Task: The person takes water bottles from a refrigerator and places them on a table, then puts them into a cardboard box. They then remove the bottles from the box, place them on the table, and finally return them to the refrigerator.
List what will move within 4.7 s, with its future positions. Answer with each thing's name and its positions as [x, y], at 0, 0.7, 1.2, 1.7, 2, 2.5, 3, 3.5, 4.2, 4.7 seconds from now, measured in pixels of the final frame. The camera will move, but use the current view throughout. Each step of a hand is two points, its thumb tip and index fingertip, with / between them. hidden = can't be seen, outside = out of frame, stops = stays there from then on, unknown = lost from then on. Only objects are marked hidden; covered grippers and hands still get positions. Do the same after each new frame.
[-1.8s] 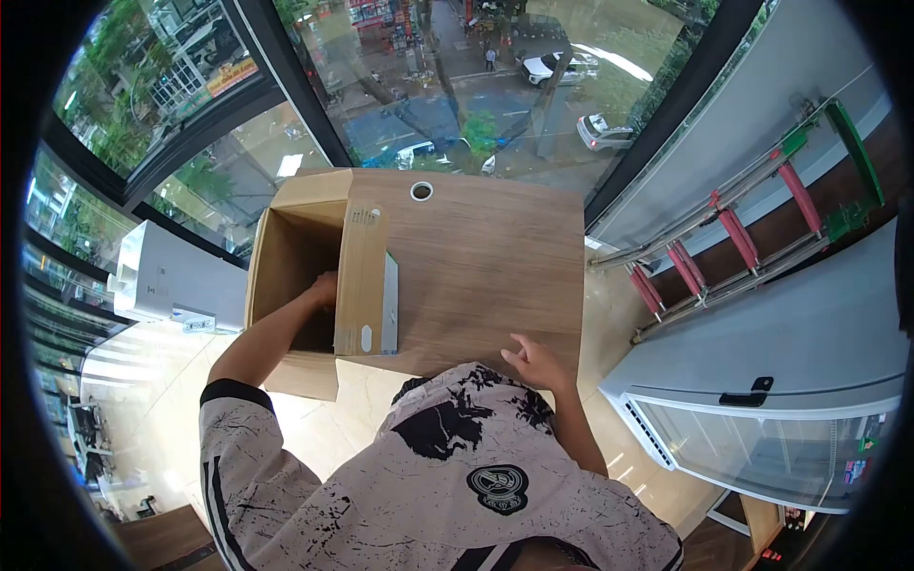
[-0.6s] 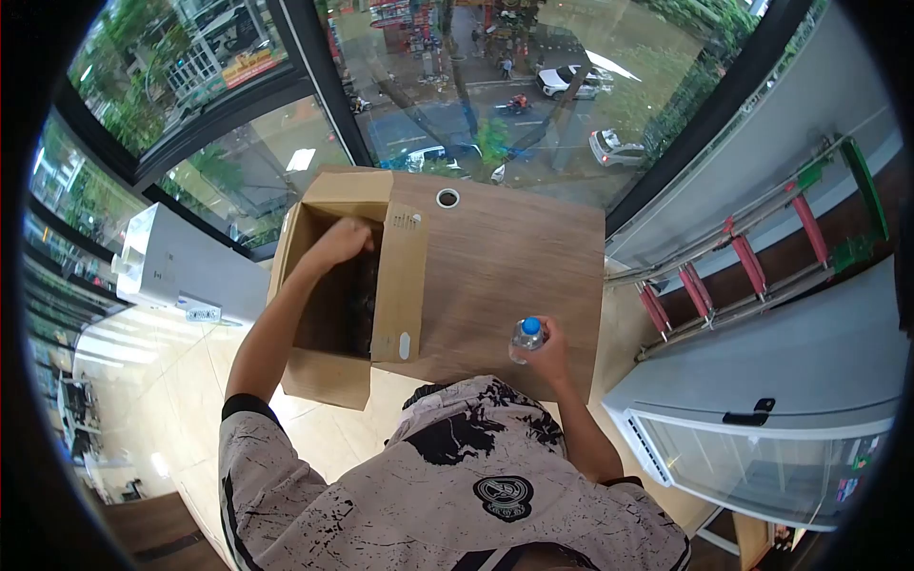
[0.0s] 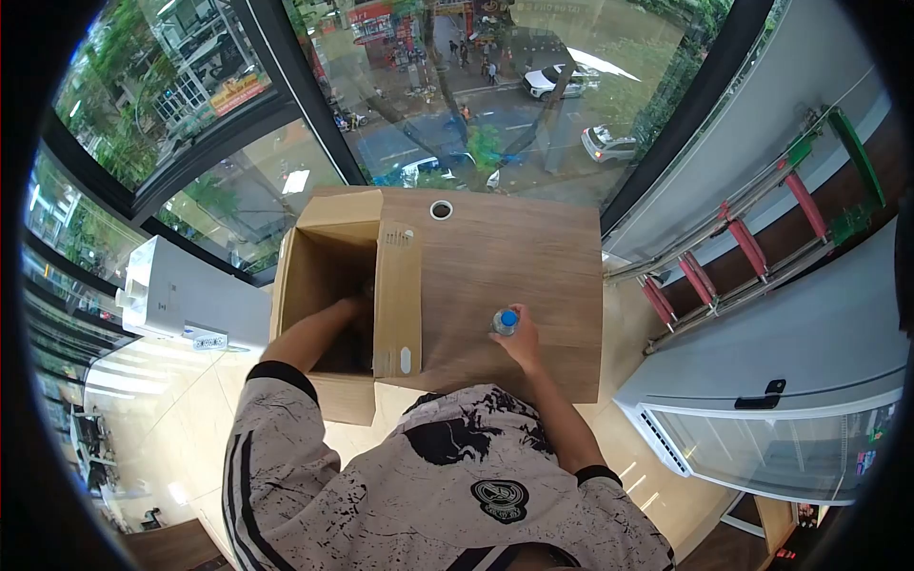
clear water bottle with blue cap: hidden [378, 316] [584, 323] [546, 339] [539, 336] stops
clear water bottle with blue cap: hidden hidden hidden hidden hidden hidden hidden hidden [320, 286] [559, 424]
left hand: [390, 335]/[383, 323] [344, 329]/[365, 265] [353, 275]/[344, 282] [405, 315]/[402, 309] [397, 311]/[394, 305] unknown
right hand: [492, 336]/[513, 306] [412, 360]/[421, 259] [571, 329]/[586, 302] [534, 344]/[556, 327] [523, 346]/[553, 323] [552, 384]/[590, 365] [555, 388]/[588, 368] [564, 385]/[592, 368] [509, 343]/[552, 272] [528, 436]/[523, 364]

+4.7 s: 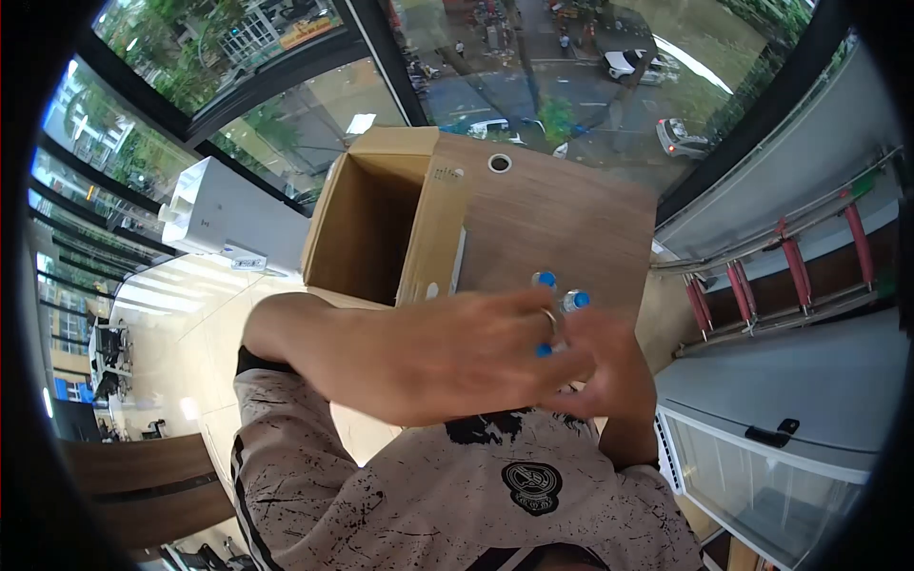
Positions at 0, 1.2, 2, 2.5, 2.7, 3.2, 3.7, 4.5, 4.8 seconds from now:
clear water bottle with blue cap: [551, 347] [600, 319] stops
clear water bottle with blue cap: hidden hidden hidden [409, 206] [360, 176] [458, 258] [582, 365] [561, 326] [564, 326]
left hand: [528, 371]/[553, 352] [454, 274]/[466, 261] [438, 265]/[450, 252] [410, 219]/[426, 194] [345, 193]/[345, 151] [421, 297]/[380, 235] [353, 212]/[355, 204] [437, 289]/[443, 279] [433, 289]/[440, 279]
right hand: [533, 396]/[545, 315] [579, 327]/[613, 317] [592, 349]/[629, 341] [614, 339]/[647, 328] [623, 320]/[662, 300] [513, 313]/[532, 245] [579, 374]/[593, 354] [562, 337]/[568, 316] [565, 342]/[584, 312]

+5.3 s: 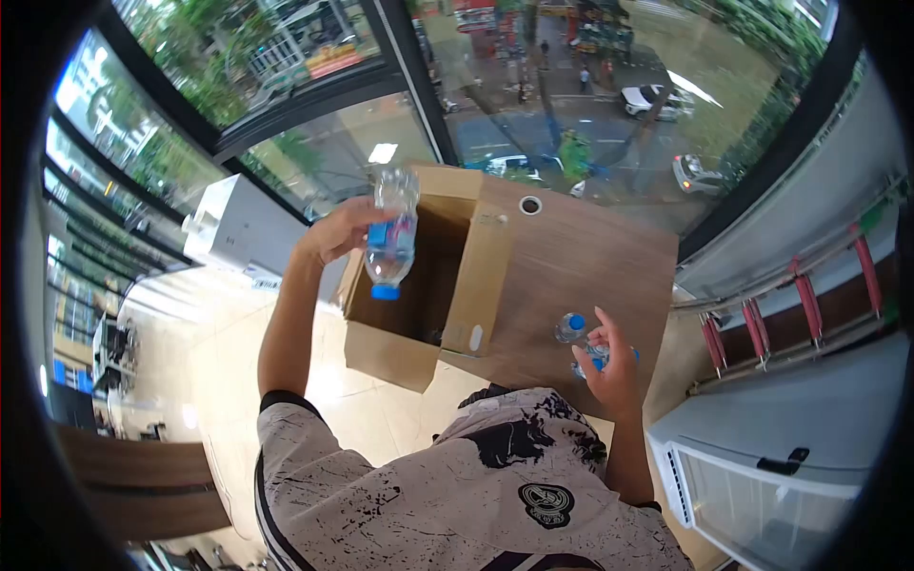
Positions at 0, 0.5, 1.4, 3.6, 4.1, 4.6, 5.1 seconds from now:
clear water bottle with blue cap: [391, 233] [556, 340] [648, 410] hidden hidden [620, 379] [620, 379]
clear water bottle with blue cap: hidden hidden hidden [439, 309] [637, 368] [695, 333] [647, 333]
left hand: [401, 224]/[410, 221] [530, 332]/[558, 314] [421, 231]/[416, 236] [393, 334]/[364, 268] [621, 396]/[611, 339] [565, 408]/[555, 385] [502, 430]/[484, 430]
right hand: [576, 353]/[600, 313] [568, 396]/[612, 338] [658, 410]/[671, 403] [590, 374]/[602, 317] [695, 370]/[691, 370] [697, 329]/[711, 330] [648, 325]/[664, 329]

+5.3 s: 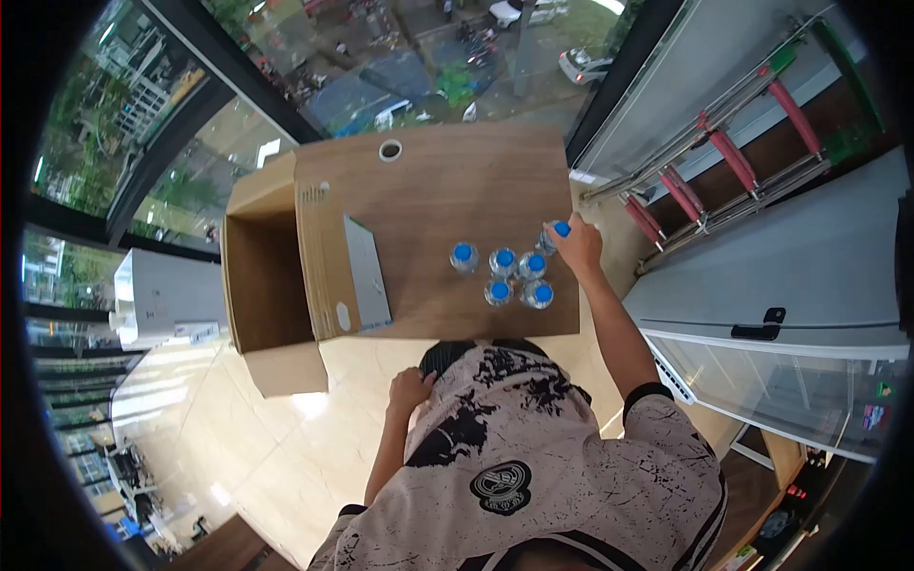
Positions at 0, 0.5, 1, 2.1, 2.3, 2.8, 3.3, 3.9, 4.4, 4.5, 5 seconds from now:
clear water bottle with blue cap: [497, 291] [497, 291] [497, 291] [497, 291] [497, 291] [497, 291] [497, 291] [504, 299] [662, 400] [677, 400] [695, 374]
glass refrigerator door: [778, 388] [778, 388] [778, 388] [794, 392] [796, 393] [771, 413] [767, 475] [727, 498] [739, 489] stops
left hand: [434, 375]/[421, 382] [419, 355]/[408, 352] [434, 345]/[425, 343] [481, 369]/[468, 368] [496, 344]/[485, 342] [491, 314]/[477, 293] [501, 302]/[499, 276] [501, 302]/[497, 287] [662, 409]/[671, 391] [677, 411]/[686, 393] [590, 307]/[581, 292]
right hand: [547, 227]/[572, 229] [601, 298]/[621, 306] [685, 338]/[693, 346] [714, 323]/[729, 325] [717, 324]/[729, 326] [686, 362]/[692, 379] [685, 471]/[688, 480] [666, 474]/[652, 481] [663, 425]/[685, 381] [670, 420]/[689, 384] [688, 376]/[700, 371]

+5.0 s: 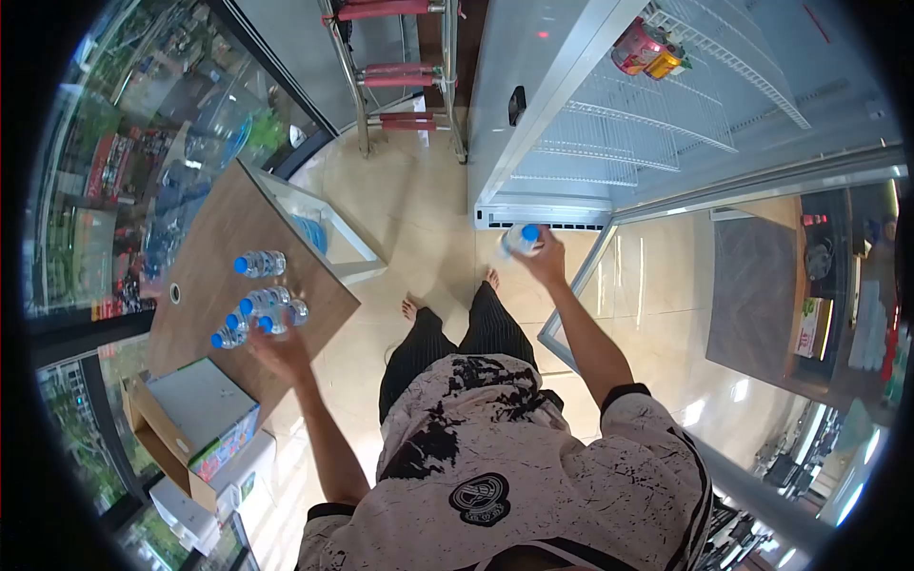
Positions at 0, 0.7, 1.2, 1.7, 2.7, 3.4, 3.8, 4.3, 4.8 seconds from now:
clear water bottle with blue cap: [241, 323] [241, 323] [241, 323] [310, 301] [516, 241] hidden hidden [553, 166] [548, 159]
clear water bottle with blue cap: [264, 303] [264, 303] [264, 303] [264, 303] [537, 249] [572, 180] [573, 181] [569, 174] [565, 167]
clear water bottle with blue cap: [523, 240] [557, 158] hidden hidden [545, 138] stops
clear water bottle with blue cap: [284, 317] [292, 316] [485, 261] [551, 241] [583, 167] [569, 140] stops
left hand: [287, 313]/[260, 316] [286, 325]/[272, 321] [494, 278]/[493, 267] [258, 291]/[234, 286] [527, 265]/[519, 247] [573, 189]/[567, 176] [577, 192]/[574, 175] [561, 191]/[564, 176] [560, 174]/[552, 145]
right hand: [511, 250]/[529, 230] [534, 159]/[544, 143] [503, 275]/[494, 229] [537, 245]/[550, 222] [567, 171]/[588, 162] [563, 175]/[578, 153] [561, 189]/[576, 170] [559, 183]/[572, 166] [554, 176]/[572, 159]

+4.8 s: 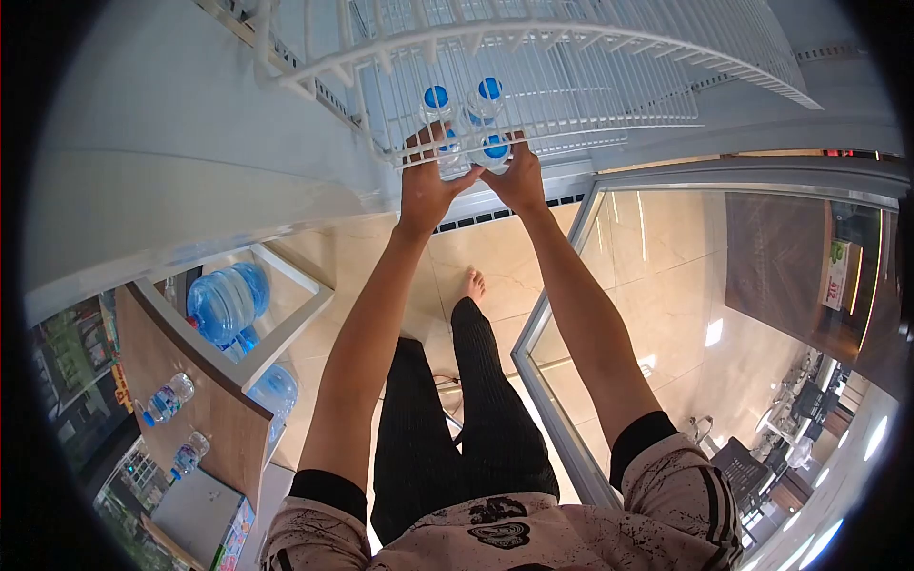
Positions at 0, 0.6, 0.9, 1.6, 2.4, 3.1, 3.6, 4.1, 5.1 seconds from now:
clear water bottle with blue cap: [188, 455] [188, 455] [188, 455] [182, 452] [515, 306] [534, 154] [516, 125] [522, 131] [522, 131]
clear water bottle with blue cap: [167, 400] [167, 400] [167, 400] [171, 413] [561, 222] [550, 110] [529, 88] stops
glass refrigerator door: [700, 314] [700, 314] [700, 314] [700, 314] [700, 314] [700, 314] [700, 314] [700, 314] [804, 378]
left hand: [479, 171]/[448, 125] [409, 395]/[397, 372] [215, 484]/[206, 487] [182, 454]/[176, 451] [525, 317]/[512, 293] [535, 167]/[536, 143] [530, 144]/[519, 131] [439, 406]/[431, 388] unknown
right hand: [477, 167]/[503, 130] [498, 247]/[530, 218] [385, 377]/[390, 348] [172, 419]/[161, 404] [552, 224]/[575, 212] [542, 124]/[556, 117] [517, 100]/[514, 85] [569, 211]/[574, 207] [491, 424]/[522, 418]

